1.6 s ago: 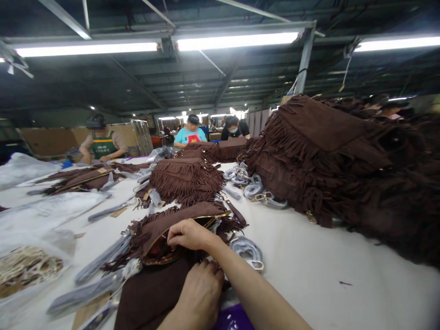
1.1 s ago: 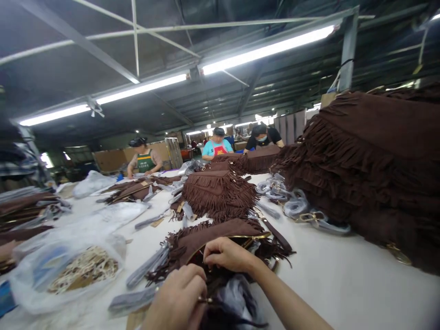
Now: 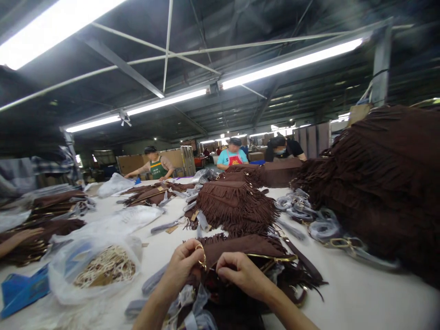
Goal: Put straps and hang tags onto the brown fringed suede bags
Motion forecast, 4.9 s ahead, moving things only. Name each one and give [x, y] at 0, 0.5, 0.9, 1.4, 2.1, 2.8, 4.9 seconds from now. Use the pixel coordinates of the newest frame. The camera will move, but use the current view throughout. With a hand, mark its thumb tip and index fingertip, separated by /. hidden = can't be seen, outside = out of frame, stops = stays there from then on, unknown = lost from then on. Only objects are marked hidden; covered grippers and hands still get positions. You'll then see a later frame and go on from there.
brown fringed suede bag: [237, 252] [240, 252] [234, 253] [227, 254] [227, 254] [227, 254] [231, 257]
coiled strap in plastic wrap: [198, 312] [203, 316] [202, 323] [202, 320] hidden hidden hidden
left hand: [207, 248]/[200, 256] [219, 257]/[215, 265] [215, 262]/[212, 267] [208, 262]/[207, 269] [228, 265]/[225, 274] [218, 263]/[214, 270] [210, 269]/[215, 276]
right hand: [222, 274]/[221, 280] [222, 275]/[222, 280] [219, 280]/[222, 277] [220, 259]/[225, 263] [229, 242]/[228, 246] [219, 255]/[223, 261] unknown

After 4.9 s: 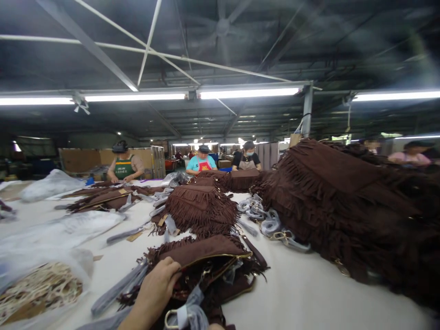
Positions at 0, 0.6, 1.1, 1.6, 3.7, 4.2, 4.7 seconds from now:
brown fringed suede bag: [199, 257] [195, 255] [192, 263] [196, 267] [175, 285] hidden hidden
wrist strap in plastic sleeve: hidden hidden hidden hidden hidden [128, 289] [103, 311]
left hand: [177, 273]/[182, 280] [178, 271]/[188, 266] [171, 299]/[188, 287] [155, 273]/[170, 264] [152, 267]/[148, 273] [168, 306]/[173, 294] [152, 289]/[157, 289]

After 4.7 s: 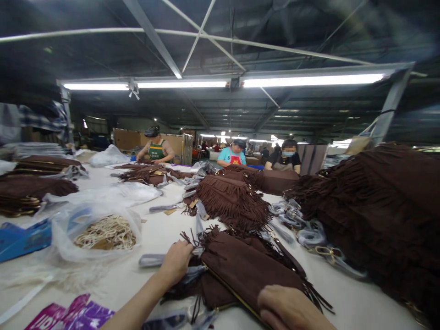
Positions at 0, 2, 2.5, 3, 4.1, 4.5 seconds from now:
brown fringed suede bag: hidden [240, 279] [253, 293] [254, 287] [246, 288] [246, 288]
wrist strap in plastic sleeve: [153, 260] outside outside outside hidden hidden
left hand: [187, 257]/[191, 258] [185, 315]/[193, 302] [191, 312]/[205, 300] [183, 303]/[193, 300] unknown

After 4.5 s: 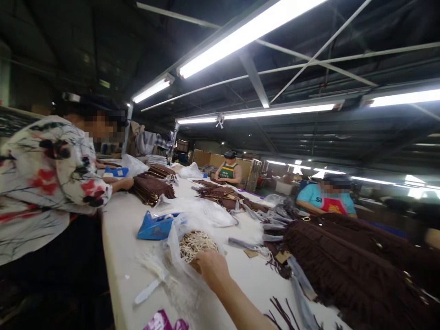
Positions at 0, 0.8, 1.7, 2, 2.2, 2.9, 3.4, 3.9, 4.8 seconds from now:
right hand: [202, 263]/[198, 268] outside outside outside outside outside outside outside outside

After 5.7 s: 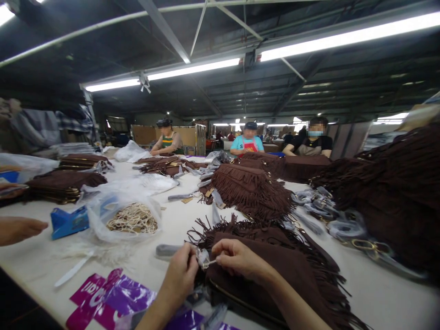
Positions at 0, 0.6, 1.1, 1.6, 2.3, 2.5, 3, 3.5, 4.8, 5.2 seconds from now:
brown paper hang tag with string: hidden hidden hidden hidden hidden [247, 269] [245, 271] hidden [202, 269] [158, 240]
left hand: [197, 256]/[197, 263] [197, 235]/[194, 241] [209, 258]/[209, 266] [196, 246]/[199, 257] [205, 257]/[204, 270] [204, 257]/[201, 271] [206, 255]/[201, 268] [194, 263]/[193, 264] [201, 265]/[205, 253] [155, 235]/[153, 227]
right hand: [217, 263]/[213, 260] [203, 254]/[203, 262] [206, 251]/[206, 257] [205, 248]/[209, 256] [206, 250]/[207, 258] [207, 249]/[208, 258] [204, 256]/[206, 261] [208, 256]/[206, 254] [203, 264]/[198, 272] [214, 295]/[206, 266]

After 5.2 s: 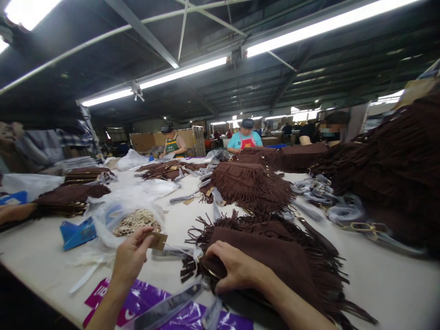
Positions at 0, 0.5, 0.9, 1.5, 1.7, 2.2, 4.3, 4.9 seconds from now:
brown fringed suede bag: [265, 266] [265, 251] [254, 246] [243, 241] stops
coiled strap in plastic wrap: [384, 238] hidden hidden hidden hidden hidden [373, 219] [355, 283]
brown paper hang tag with string: [158, 241] [159, 249] [160, 256] [161, 267] hidden hidden hidden hidden
wrist strap in plastic sleeve: [172, 253] [170, 259] [158, 263] [158, 263] [158, 263] hidden hidden hidden
left hand: [156, 237]/[155, 231] [183, 290]/[186, 273] [175, 292]/[182, 274] [115, 270]/[127, 259] [113, 271]/[123, 265] [111, 271]/[119, 268] unknown
right hand: [217, 288]/[208, 262] [232, 259]/[230, 265] unknown

